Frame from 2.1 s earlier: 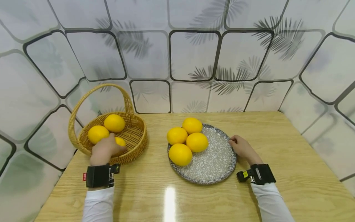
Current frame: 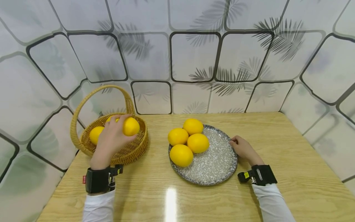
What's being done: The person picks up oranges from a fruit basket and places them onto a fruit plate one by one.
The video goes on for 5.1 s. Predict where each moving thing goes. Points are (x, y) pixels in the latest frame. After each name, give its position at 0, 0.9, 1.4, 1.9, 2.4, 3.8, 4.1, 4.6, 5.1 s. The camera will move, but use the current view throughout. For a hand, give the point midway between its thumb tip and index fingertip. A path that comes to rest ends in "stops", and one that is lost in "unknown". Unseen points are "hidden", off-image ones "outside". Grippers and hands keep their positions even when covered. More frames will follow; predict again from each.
yellow orange: (130, 126) (146, 125) (154, 127) (165, 129) (178, 133) (192, 140) (199, 141) (209, 145) (216, 151)
left hand: (134, 125) (150, 125) (159, 127) (170, 129) (182, 133) (196, 140) (203, 142) (212, 146) (219, 153)

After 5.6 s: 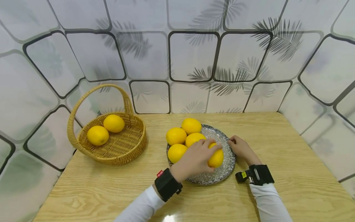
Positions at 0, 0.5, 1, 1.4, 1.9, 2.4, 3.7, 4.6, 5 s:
left hand: (218, 157) (218, 162) (218, 161) (218, 160) (219, 159) (219, 159) (203, 145) (162, 129) (138, 123)

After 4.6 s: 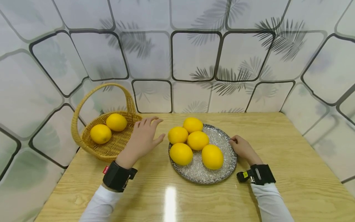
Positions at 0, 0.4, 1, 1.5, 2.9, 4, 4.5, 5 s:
yellow orange: (101, 134) (101, 134) hidden hidden (108, 134) (116, 129) (120, 124) (128, 123)
left hand: (163, 128) (140, 121) (116, 123) (111, 128) (106, 131) (117, 127) (120, 123) (128, 121)

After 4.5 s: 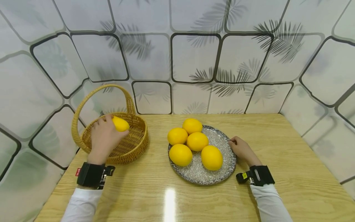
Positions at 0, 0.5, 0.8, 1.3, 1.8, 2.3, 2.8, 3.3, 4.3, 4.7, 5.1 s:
yellow orange: (120, 125) (128, 124) (136, 124) (149, 129) (167, 135) (184, 144) (196, 155) (202, 163) (204, 166) stops
left hand: (119, 124) (128, 122) (137, 123) (151, 127) (170, 134) (186, 143) (198, 154) (205, 161) (208, 167) stops

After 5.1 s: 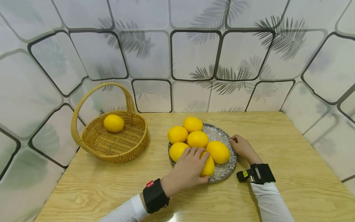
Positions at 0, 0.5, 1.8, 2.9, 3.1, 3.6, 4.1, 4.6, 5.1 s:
yellow orange: (114, 123) (114, 123) (114, 123) (114, 123) (114, 123) (114, 123) (107, 125) (107, 128) (114, 128)
left hand: (209, 166) (209, 166) (204, 146) (143, 112) (138, 115) (136, 119) (124, 118) (118, 122) (118, 124)

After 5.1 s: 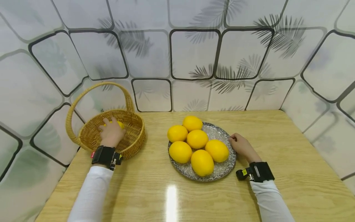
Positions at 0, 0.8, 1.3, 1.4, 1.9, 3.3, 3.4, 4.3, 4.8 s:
yellow orange: (114, 127) (117, 128) (120, 123) (120, 122) (124, 118) (134, 116) (136, 116) (144, 116) (148, 117)
left hand: (118, 123) (119, 123) (120, 120) (120, 119) (125, 115) (137, 114) (138, 114) (146, 115) (151, 115)

